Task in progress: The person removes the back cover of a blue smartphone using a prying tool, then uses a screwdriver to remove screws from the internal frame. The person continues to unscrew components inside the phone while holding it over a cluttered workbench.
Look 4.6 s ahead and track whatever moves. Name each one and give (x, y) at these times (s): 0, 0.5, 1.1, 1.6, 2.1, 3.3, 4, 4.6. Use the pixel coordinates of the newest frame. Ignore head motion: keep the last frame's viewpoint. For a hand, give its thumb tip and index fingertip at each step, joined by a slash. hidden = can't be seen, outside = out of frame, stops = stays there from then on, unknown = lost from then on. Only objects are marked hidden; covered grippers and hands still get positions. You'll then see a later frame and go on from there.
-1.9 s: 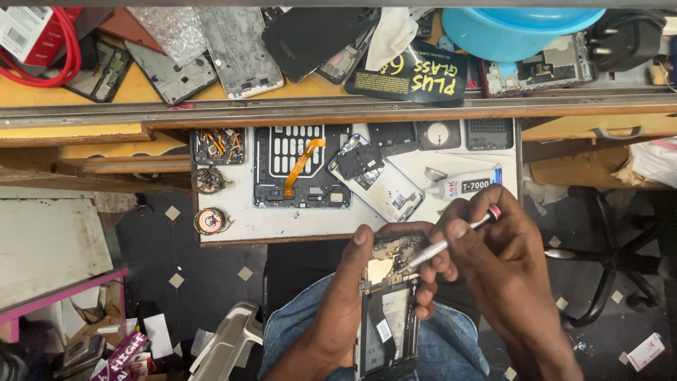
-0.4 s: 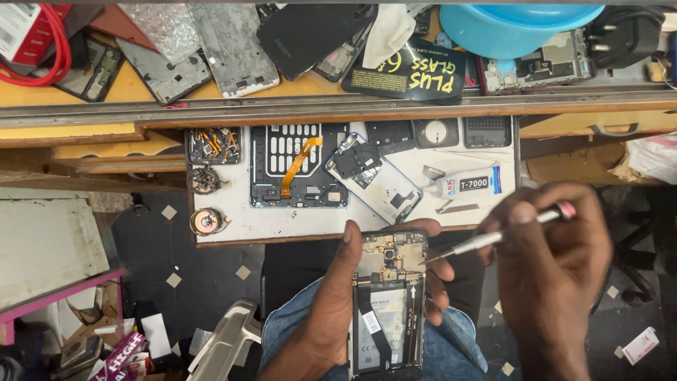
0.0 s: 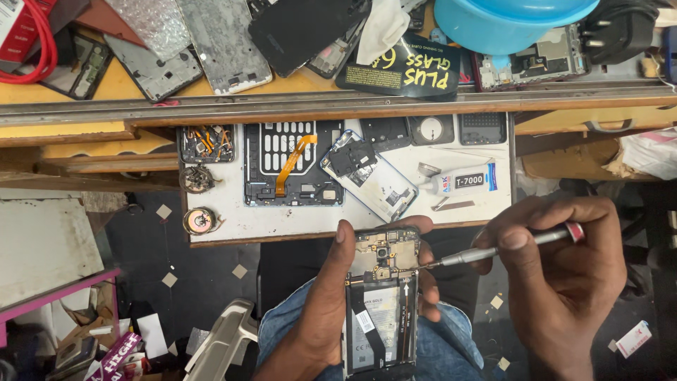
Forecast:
opened smartphone with exposed battery: (382, 306) (388, 318) (388, 325) (383, 319) (382, 316) (368, 275) (379, 280) (396, 301)
silver precision screwdriver with red cap: (497, 250) (491, 242) (472, 253) (526, 246) (546, 251) (427, 297) (442, 293) (449, 292)
left hand: (337, 224)/(426, 228) (353, 238)/(442, 249) (361, 242)/(447, 258) (345, 230)/(436, 245) (341, 227)/(432, 239) (298, 202)/(390, 200) (339, 217)/(376, 208) (398, 261)/(427, 257)
right hand: (511, 224)/(542, 218) (500, 209)/(513, 209) (478, 210)/(478, 209) (548, 213)/(577, 216) (574, 200)/(583, 209) (394, 324)/(374, 279) (417, 316)/(402, 298) (422, 299)/(411, 277)

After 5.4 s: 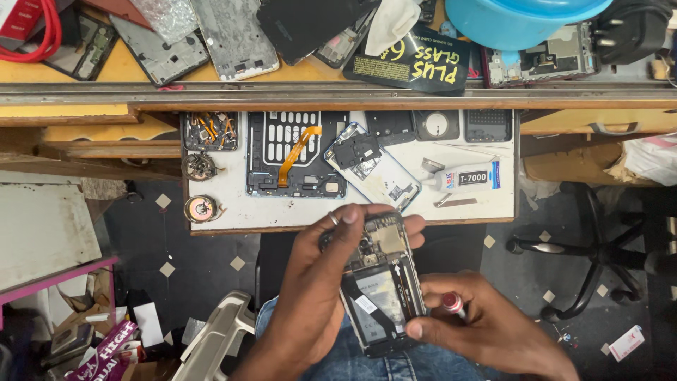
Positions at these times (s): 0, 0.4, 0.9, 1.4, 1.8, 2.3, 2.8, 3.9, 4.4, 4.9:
opened smartphone with exposed battery: (381, 284) (385, 283) (429, 286) (400, 315) (385, 312) (382, 316) (380, 315) (375, 307) stops
silver precision screwdriver with red cap: (454, 306) (476, 296) (534, 248) (512, 262) (558, 255) (504, 255) (498, 261) (469, 252) (474, 257) (480, 257)
left hand: (351, 215)/(389, 216) (371, 235)/(363, 215) (389, 271)/(396, 269) (383, 257)/(420, 258) (342, 226)/(424, 236) (351, 236)/(420, 254) (349, 237)/(417, 250) (344, 227)/(404, 244) (350, 223)/(408, 241) (354, 222)/(412, 243)
right hand: (414, 331)/(401, 303) (431, 314)/(428, 303) (475, 246)/(473, 219) (519, 188)/(499, 181) (612, 220)/(592, 219) (545, 242)/(561, 238) (533, 249)/(555, 246) (453, 276)/(486, 245) (473, 263)/(495, 239) (479, 263)/(508, 252)

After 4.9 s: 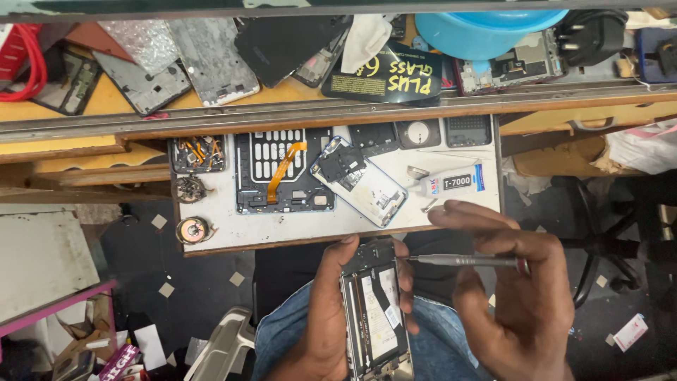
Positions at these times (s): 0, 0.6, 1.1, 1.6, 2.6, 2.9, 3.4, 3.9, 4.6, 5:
opened smartphone with exposed battery: (374, 314) (377, 320) (378, 320) (376, 320) (379, 317) (379, 319) (374, 317) (374, 315) (372, 306) (367, 252)
silver precision screwdriver with red cap: (465, 260) (492, 262) (491, 262) (471, 270) (485, 254) (484, 253) (477, 258) (474, 258) (489, 230) (435, 183)
left hand: (344, 234)/(402, 250) (351, 240)/(414, 255) (350, 242)/(413, 255) (351, 243)/(411, 254) (355, 244)/(415, 256) (354, 246)/(412, 257) (347, 246)/(405, 256) (347, 243)/(408, 254) (337, 232)/(407, 241) (334, 183)/(391, 193)
right hand: (466, 267)/(491, 254) (484, 256)/(529, 244) (485, 252)/(525, 239) (453, 271)/(489, 247) (479, 236)/(525, 224) (481, 250)/(521, 239) (452, 256)/(503, 221) (475, 269)/(507, 246) (485, 224)/(518, 201) (431, 178)/(450, 160)

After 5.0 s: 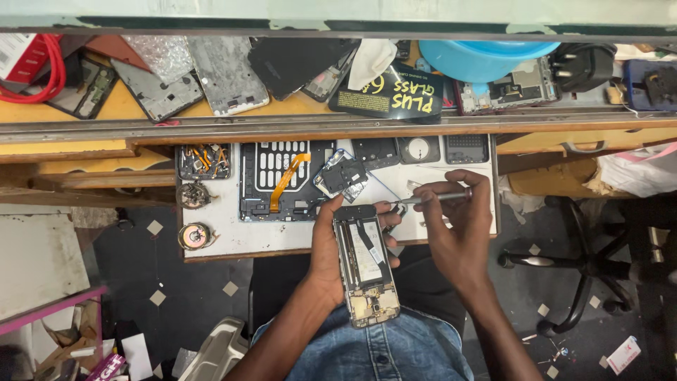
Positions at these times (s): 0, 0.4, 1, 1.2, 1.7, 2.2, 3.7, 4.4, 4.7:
opened smartphone with exposed battery: (365, 265) (367, 266) (367, 262) (367, 262) (367, 264) (366, 265) (369, 269) (372, 286) (372, 297)
silver precision screwdriver with red cap: (434, 198) (433, 198) (427, 200) (427, 200) (425, 208) (424, 208) (423, 212) (420, 232) (440, 226)
left hand: (335, 195)/(390, 206) (334, 200)/(384, 206) (334, 198)/(385, 202) (334, 197)/(382, 199) (334, 198)/(384, 201) (335, 198)/(386, 203) (348, 202)/(400, 205) (343, 212)/(400, 217) (343, 214)/(402, 222)
right hand: (430, 194)/(448, 176) (430, 194)/(449, 178) (424, 197)/(442, 182) (424, 195)/(443, 179) (418, 204)/(436, 185) (419, 204)/(437, 185) (419, 213)/(440, 193) (411, 236)/(427, 225) (424, 217)/(451, 197)

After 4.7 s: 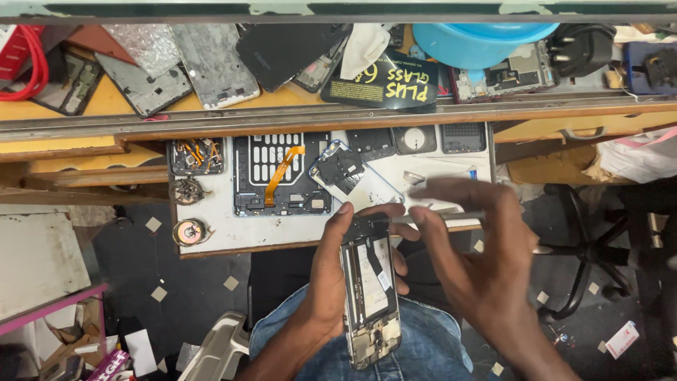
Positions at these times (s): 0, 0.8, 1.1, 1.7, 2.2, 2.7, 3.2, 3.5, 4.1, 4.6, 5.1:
opened smartphone with exposed battery: (370, 289) (372, 293) (370, 292) (373, 291) (370, 286) (366, 282) (365, 259) (364, 258) (362, 256) (343, 285) (358, 297)
silver precision screwdriver with red cap: (436, 217) (434, 217) (435, 215) (441, 221) (430, 217) (440, 206) (419, 190) (420, 188) (430, 189) (434, 235) (418, 250)
left hand: (339, 207)/(399, 213) (343, 207)/(400, 217) (343, 206)/(399, 217) (345, 206)/(403, 216) (339, 205)/(396, 211) (333, 205)/(374, 198) (337, 191)/(377, 190) (336, 190)/(376, 189) (333, 189)/(375, 189) (313, 213)/(363, 216) (329, 217)/(385, 223)
right hand: (420, 208)/(446, 187) (414, 217)/(441, 192) (420, 213)/(453, 192) (436, 220)/(459, 203) (422, 215)/(443, 197) (435, 203)/(455, 187) (408, 189)/(423, 175) (410, 185)/(427, 170) (424, 185)/(444, 170) (429, 231)/(447, 219) (405, 253)/(428, 229)

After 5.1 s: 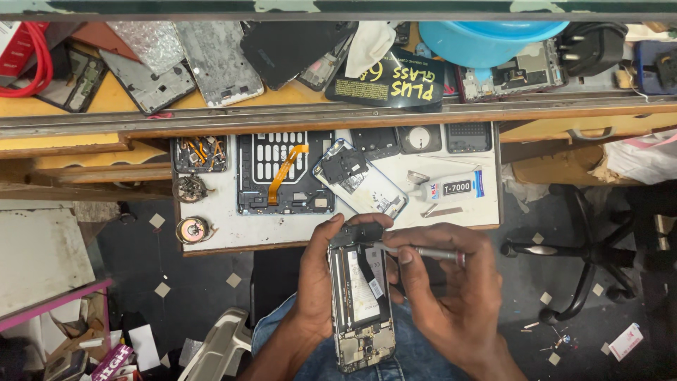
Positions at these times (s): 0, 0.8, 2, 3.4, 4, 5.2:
opened smartphone with exposed battery: (361, 296) (367, 305) (370, 296) (368, 284) (369, 262) (373, 280)
silver precision screwdriver with red cap: (421, 251) hidden (422, 231) (431, 216) (419, 192) (413, 232)
left hand: (332, 216)/(388, 222) (341, 222)/(389, 230) (355, 209)/(401, 228) (348, 204)/(388, 211) (341, 192)/(381, 192) (331, 198)/(402, 211)
right hand: (408, 253)/(432, 229) (410, 265)/(409, 253) (425, 248)/(429, 188) (425, 220)/(448, 186) (412, 195)/(426, 167) (403, 236)/(428, 201)

